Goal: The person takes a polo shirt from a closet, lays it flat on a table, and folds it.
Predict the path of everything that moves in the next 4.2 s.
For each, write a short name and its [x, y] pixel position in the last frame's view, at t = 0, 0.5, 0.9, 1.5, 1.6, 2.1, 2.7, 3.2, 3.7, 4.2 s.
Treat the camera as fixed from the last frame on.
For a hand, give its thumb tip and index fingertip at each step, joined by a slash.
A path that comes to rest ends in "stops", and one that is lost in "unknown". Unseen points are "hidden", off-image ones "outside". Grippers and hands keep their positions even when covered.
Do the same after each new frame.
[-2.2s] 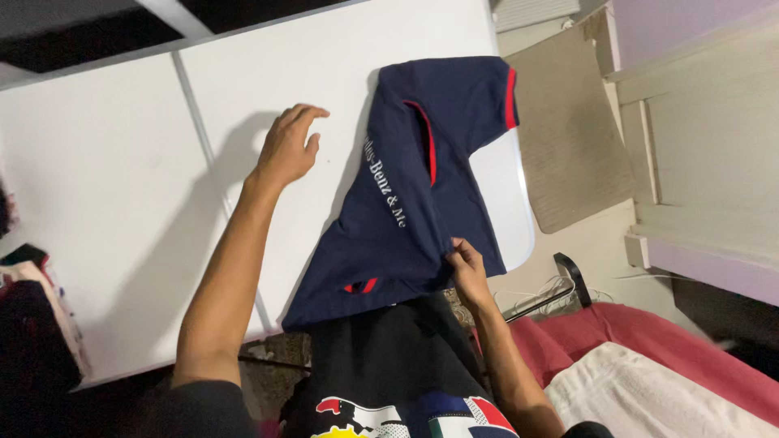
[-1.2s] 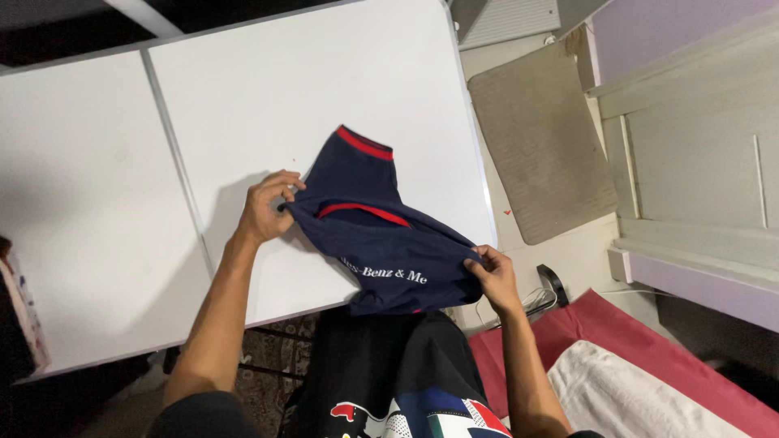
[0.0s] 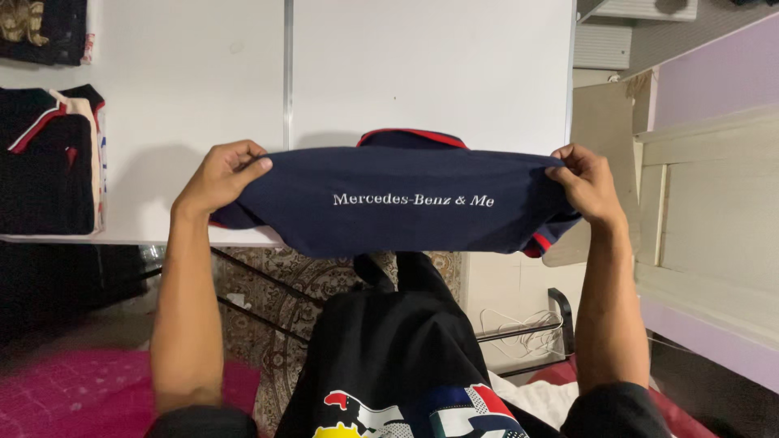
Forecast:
navy polo shirt with red trim: [404, 213] [419, 124] [416, 129] [419, 133] [419, 134] [415, 122] [413, 133] [420, 129] [417, 141] [408, 151]
left hand: [274, 168]/[274, 170] [291, 6]/[283, 8] [327, 18]/[317, 10] [394, 0]/outside [394, 10]/[389, 1] [274, 23]/[264, 9] [226, 87]/[224, 97] [289, 92]/[266, 59] [288, 89]/[262, 61] [304, 91]/[275, 65]
right hand: [551, 169]/[552, 165] [554, 11]/[556, 5] [515, 20]/[521, 2] [451, 4]/outside [452, 8]/outside [473, 18]/outside [424, 118]/[428, 107] [371, 134]/[379, 105] [529, 125]/[549, 103] [598, 84]/[594, 91]

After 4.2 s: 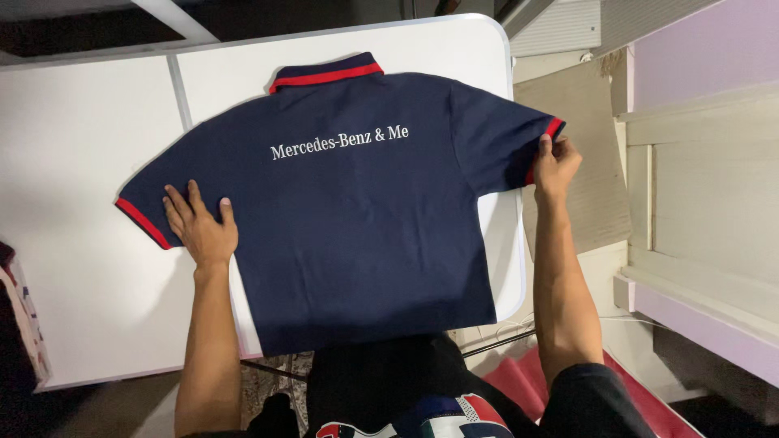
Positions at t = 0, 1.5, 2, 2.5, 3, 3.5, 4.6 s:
navy polo shirt with red trim: [357, 225] [361, 234] [361, 234] [369, 215] [366, 225] [362, 262] [356, 223]
left hand: [227, 202]/[189, 182] [345, 265]/[336, 238] [268, 348]/[262, 342] [302, 339]/[282, 334] [302, 367]/[302, 366] [265, 408]/[260, 397] [260, 307]/[242, 285]
right hand: [545, 134]/[542, 140] [360, 264]/[364, 233] [460, 300]/[477, 283] [495, 315]/[509, 306] [468, 339]/[468, 334] [504, 360]/[504, 347] [470, 273]/[496, 250]

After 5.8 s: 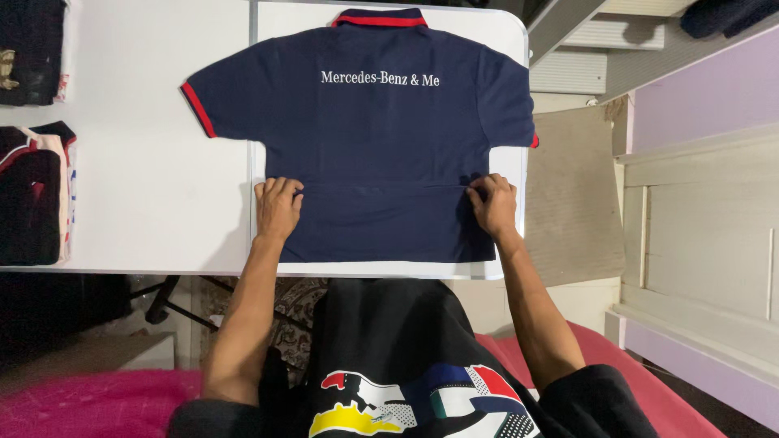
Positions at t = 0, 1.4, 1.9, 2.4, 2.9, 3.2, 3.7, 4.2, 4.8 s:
left hand: [302, 196]/[301, 189] [269, 197]/[242, 179] [268, 205]/[263, 199] [269, 292]/[271, 274] [283, 315]/[286, 301] [305, 279]/[302, 268] [357, 257]/[328, 243] [352, 252]/[313, 252] [303, 199]/[265, 181]
right hand: [470, 191]/[474, 186] [483, 190]/[508, 169] [488, 194]/[493, 189] [504, 280]/[505, 275] [465, 324]/[465, 308] [458, 291]/[458, 284] [424, 184]/[424, 163] [362, 128]/[350, 101] [399, 117]/[407, 91]

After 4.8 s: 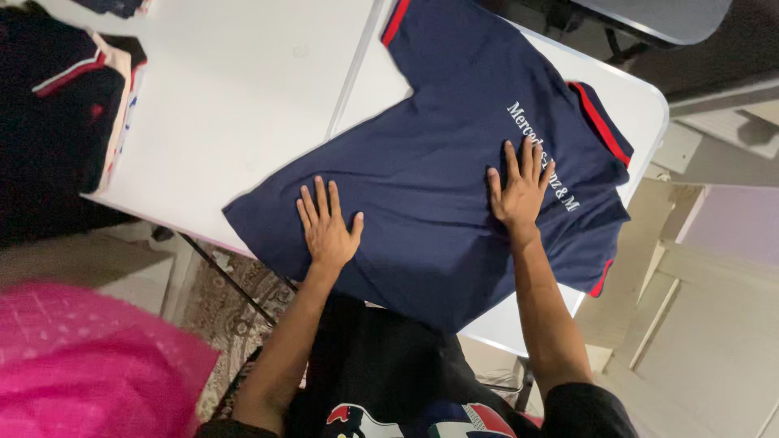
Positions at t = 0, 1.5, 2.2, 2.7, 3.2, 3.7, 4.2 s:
navy polo shirt with red trim: [444, 195] [422, 184] [429, 154] [422, 164] [422, 164] [422, 160] [426, 173]
left hand: [358, 213]/[327, 182] [347, 75]/[337, 36] [354, 49]/[345, 9] [298, 178]/[289, 144] [261, 217]/[233, 200] [244, 214]/[229, 203] [224, 218]/[223, 209]
right hand: [490, 168]/[509, 143] [542, 91]/[573, 64] [554, 67]/[583, 43] [481, 237]/[503, 218] [479, 315]/[523, 339] [469, 337]/[494, 340] [487, 367]/[489, 359]

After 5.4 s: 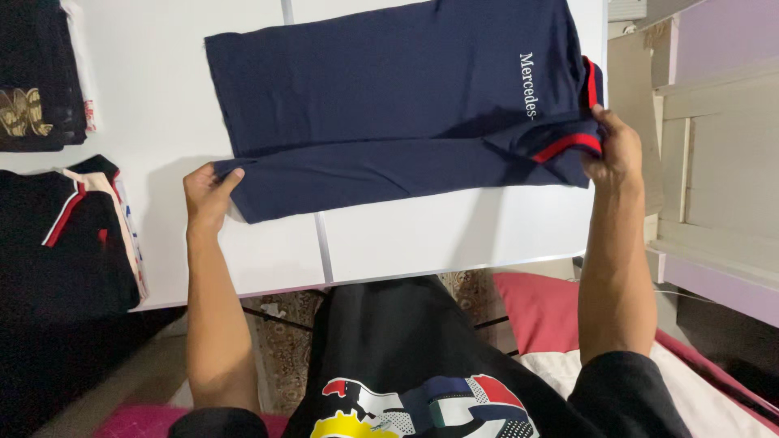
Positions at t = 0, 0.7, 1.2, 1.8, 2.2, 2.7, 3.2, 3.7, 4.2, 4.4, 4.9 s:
navy polo shirt with red trim: [402, 119] [408, 108] [412, 114] [414, 166] [414, 166] [414, 164] [424, 162] [413, 167] stops
left hand: [242, 172]/[239, 167] [279, 176]/[260, 158] [305, 191]/[271, 166] [357, 225]/[341, 211] [516, 182]/[506, 161] [503, 202]/[503, 195] [501, 213]/[497, 199] [460, 219]/[452, 187] [304, 231]/[274, 206] [308, 243]/[268, 219] [257, 157]/[241, 124]
right hand: [598, 108]/[591, 106] [493, 148]/[510, 121] [532, 176]/[548, 143] [578, 197]/[592, 185] [550, 105]/[553, 98] [567, 197]/[567, 197] [574, 208]/[582, 201] [508, 207]/[512, 175] [507, 205]/[515, 175] [504, 209]/[514, 180] [498, 87]/[502, 38]

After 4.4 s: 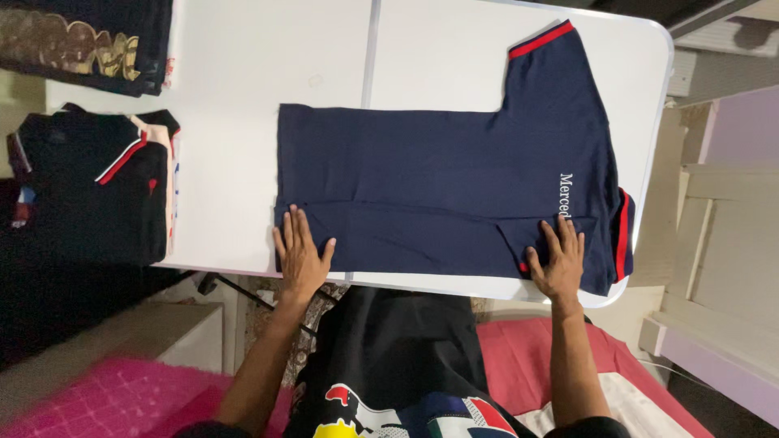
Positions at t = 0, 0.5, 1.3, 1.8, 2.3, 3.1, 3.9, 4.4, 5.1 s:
navy polo shirt with red trim: [450, 192] [450, 192] [443, 196] [450, 225] [445, 225] [450, 228] [450, 228] [451, 222] [458, 230]
left hand: [335, 240]/[303, 209] [307, 149]/[302, 115] [306, 130]/[303, 124] [293, 185]/[295, 175] [303, 260]/[306, 251] [456, 228]/[449, 195] [330, 226]/[291, 204] [498, 309]/[510, 287] [554, 281]/[557, 272]
right hand: [530, 248]/[545, 223] [548, 133]/[563, 90] [571, 95]/[568, 69] [629, 183]/[637, 175] [569, 293]/[576, 286] [550, 218]/[579, 188] [550, 221]/[574, 197] [561, 299]/[581, 301] [596, 274]/[600, 267]

